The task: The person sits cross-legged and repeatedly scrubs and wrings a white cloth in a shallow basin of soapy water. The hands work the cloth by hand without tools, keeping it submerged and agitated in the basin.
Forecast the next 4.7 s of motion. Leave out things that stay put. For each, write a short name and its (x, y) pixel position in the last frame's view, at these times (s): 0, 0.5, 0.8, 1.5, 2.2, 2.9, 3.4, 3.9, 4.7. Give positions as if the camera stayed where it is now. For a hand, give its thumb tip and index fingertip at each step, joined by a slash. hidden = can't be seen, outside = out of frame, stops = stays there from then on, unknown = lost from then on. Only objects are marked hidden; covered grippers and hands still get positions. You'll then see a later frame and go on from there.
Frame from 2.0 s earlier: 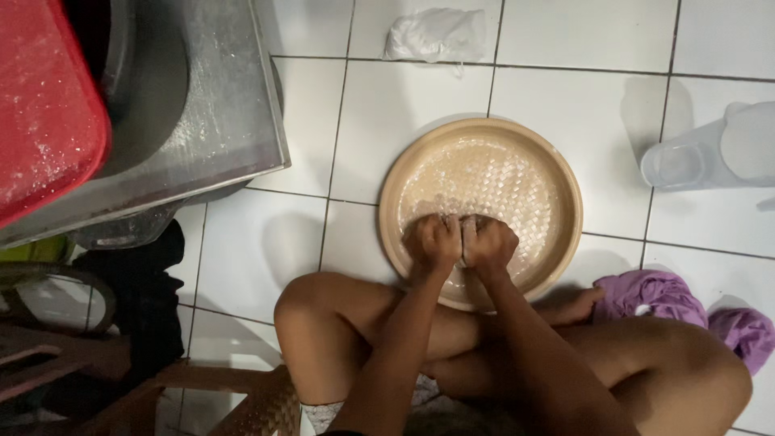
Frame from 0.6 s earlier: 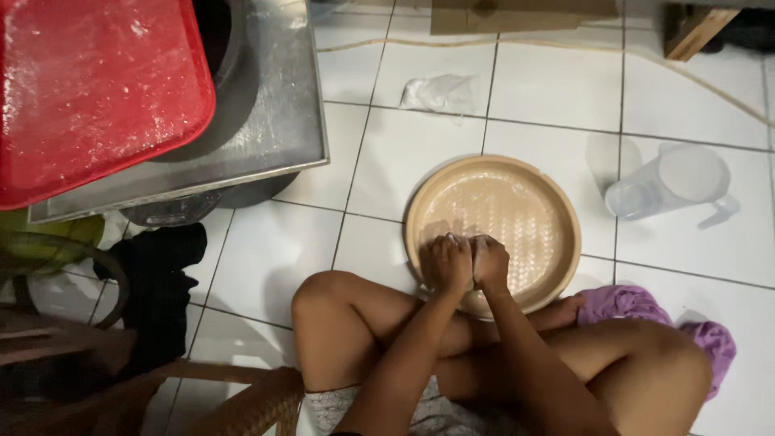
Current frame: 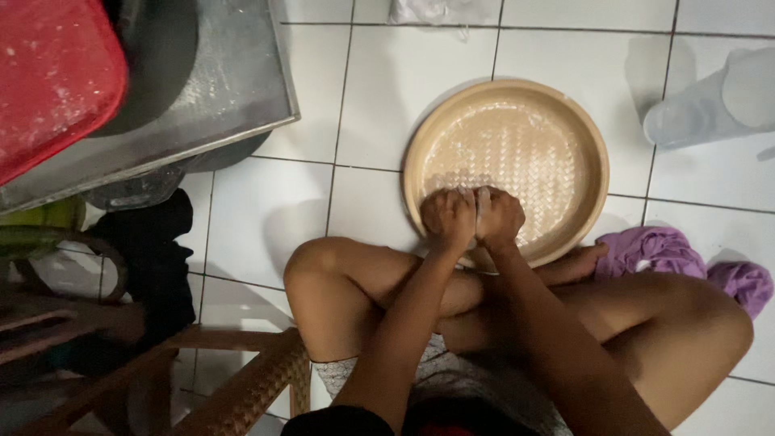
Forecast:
white dough-like wad (cloth): (475, 230) (472, 219) (470, 210) (462, 196) (471, 211) (472, 204) (478, 199) (474, 219) (474, 224)
left hand: (466, 185)/(457, 209) (461, 169)/(457, 189) (451, 174)/(449, 196) (457, 166)/(456, 173) (464, 183)/(457, 187) (455, 176)/(452, 193) (453, 181)/(449, 185) (450, 182)/(451, 188) (458, 185)/(457, 208)
right hand: (483, 187)/(480, 199) (486, 176)/(492, 190) (482, 171)/(477, 174) (460, 213)/(457, 179) (476, 188)/(477, 201) (485, 178)/(486, 193) (472, 198)/(476, 178) (467, 200)/(452, 186) (481, 191)/(482, 195)

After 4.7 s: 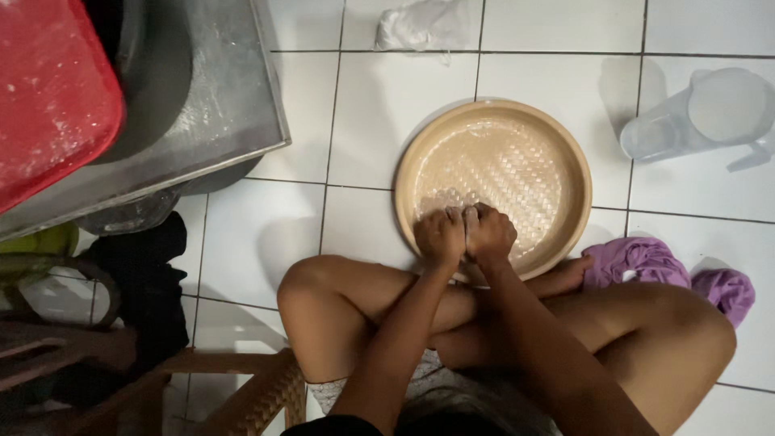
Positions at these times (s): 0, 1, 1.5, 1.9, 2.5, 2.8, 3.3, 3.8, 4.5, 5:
white dough-like wad (cloth): (465, 242) (462, 227) (463, 213) (468, 232) (458, 233) (460, 233) (466, 236) (464, 220) (450, 234) (461, 232)
left hand: (448, 205)/(448, 227) (428, 195)/(437, 201) (450, 179)/(457, 204) (455, 195)/(452, 204) (447, 192)/(442, 208) (446, 187)/(442, 201) (433, 207)/(432, 217) (440, 191)/(440, 179) (425, 199)/(428, 214) (446, 197)/(439, 205)
right hand: (470, 210)/(472, 213) (449, 234)/(455, 208) (457, 232)/(455, 199) (474, 193)/(466, 199) (463, 194)/(466, 207) (468, 188)/(469, 202) (466, 211)/(464, 206) (466, 239)/(462, 209) (445, 206)/(456, 214) (465, 196)/(470, 209)

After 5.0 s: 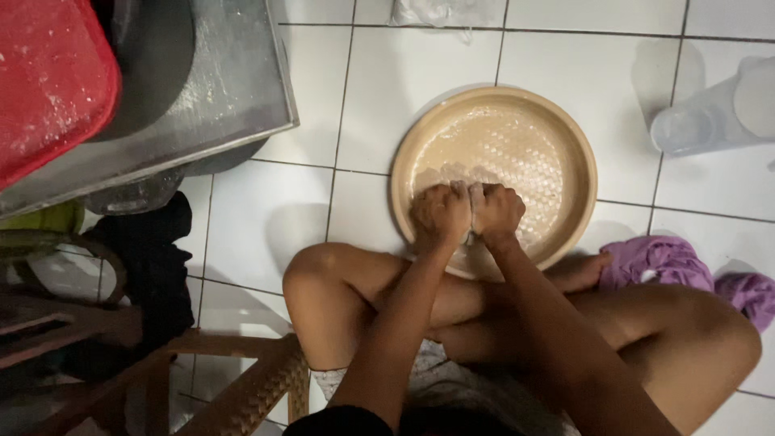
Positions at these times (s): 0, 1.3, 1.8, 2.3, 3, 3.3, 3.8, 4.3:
white dough-like wad (cloth): (470, 225) (476, 206) (477, 210) (475, 219) (469, 217) stops
left hand: (456, 189)/(448, 196) (480, 220)/(462, 191) (483, 203)/(478, 181) (473, 182)/(462, 193) (450, 177)/(452, 195) (450, 177)/(451, 197) (431, 180)/(434, 195) (453, 182)/(452, 194)
right hand: (475, 187)/(480, 201) (524, 201)/(519, 183) (492, 180)/(480, 185) (480, 186)/(474, 196) (477, 177)/(480, 192) (483, 172)/(474, 176) (465, 231)/(473, 197) (465, 230)/(465, 196)

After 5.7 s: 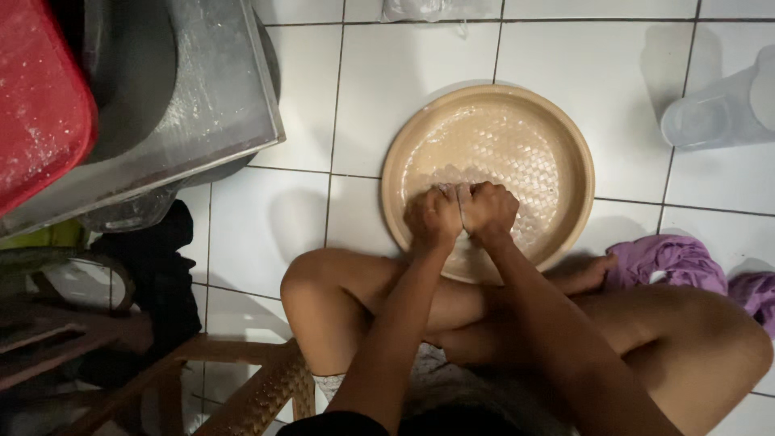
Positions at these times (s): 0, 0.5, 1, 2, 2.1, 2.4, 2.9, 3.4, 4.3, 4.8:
white dough-like wad (cloth): (461, 224) (467, 213) (472, 215) (460, 231) (460, 229) (462, 226) (459, 222) (471, 205) (464, 228) (458, 229)
left hand: (445, 185)/(442, 203) (426, 186)/(425, 188) (459, 175)/(474, 187) (445, 191)/(433, 214) (446, 190)/(432, 209) (448, 186)/(439, 207) (440, 178)/(436, 187) (433, 188)/(423, 177) (432, 189)/(431, 191) (427, 198)/(433, 202)
right hand: (464, 189)/(472, 202) (474, 181)/(477, 180) (474, 233)/(473, 202) (457, 189)/(459, 199) (457, 186)/(460, 198) (458, 180)/(464, 191) (467, 170)/(466, 182) (446, 217)/(469, 190) (463, 217)/(455, 200) (455, 199)/(461, 205)

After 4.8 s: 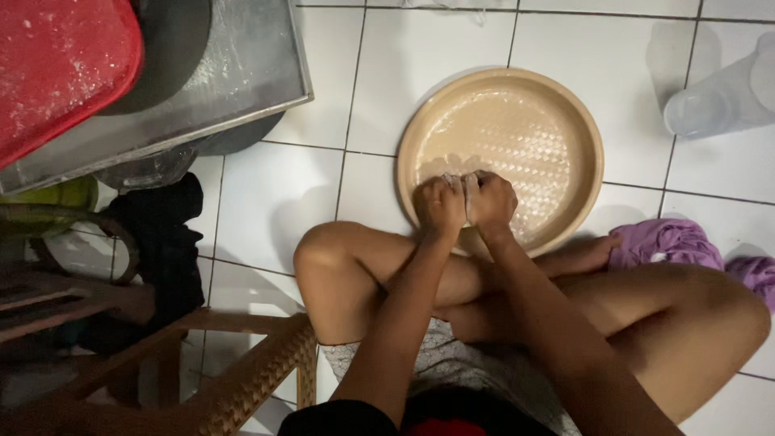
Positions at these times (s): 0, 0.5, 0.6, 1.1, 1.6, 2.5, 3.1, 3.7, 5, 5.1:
white dough-like wad (cloth): (467, 208) (465, 204) (463, 203) (465, 191) (485, 180) (481, 198) (480, 198) (480, 192) (492, 197) (488, 192)
left hand: (438, 178)/(443, 182) (448, 161)/(446, 177) (450, 159)/(445, 174) (442, 158)/(444, 175) (460, 156)/(471, 166) (467, 161)/(467, 168) (461, 160)/(462, 175) (458, 154)/(453, 165) (488, 175)/(478, 172) (481, 176)/(486, 165)
right hand: (466, 176)/(471, 185) (471, 164)/(474, 179) (471, 162)/(474, 179) (466, 159)/(471, 167) (493, 199)/(487, 166) (486, 168)/(483, 182) (487, 162)/(488, 178) (484, 155)/(483, 164) (498, 158)/(490, 162) (501, 160)/(495, 168)

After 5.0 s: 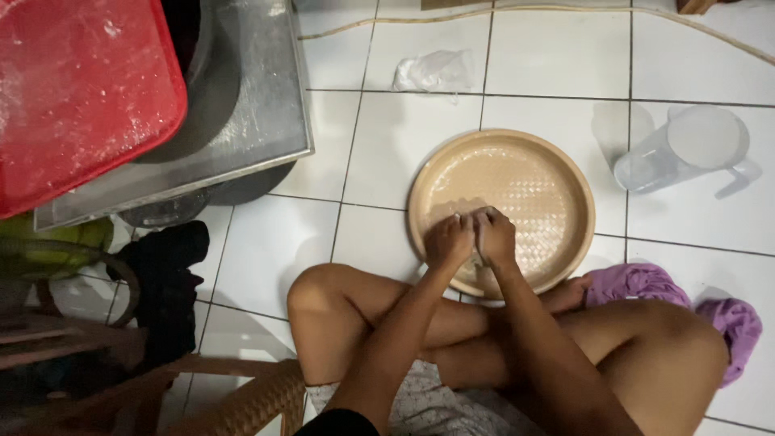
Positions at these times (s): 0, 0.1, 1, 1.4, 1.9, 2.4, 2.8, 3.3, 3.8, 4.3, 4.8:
left hand: (471, 226)/(462, 224) (466, 228)/(471, 219) (465, 219)/(458, 232) (466, 209)/(462, 226) (467, 205)/(458, 224) (455, 218)/(449, 233) (474, 224)/(467, 237) (461, 207)/(456, 215) (467, 219)/(460, 221) (464, 212)/(454, 226) (467, 212)/(457, 226)
right hand: (479, 211)/(473, 215) (481, 212)/(477, 220) (483, 222)/(480, 232) (481, 217)/(482, 230) (482, 212)/(482, 224) (466, 219)/(464, 226) (476, 267)/(473, 228) (470, 245)/(468, 229) (478, 222)/(482, 239) stops

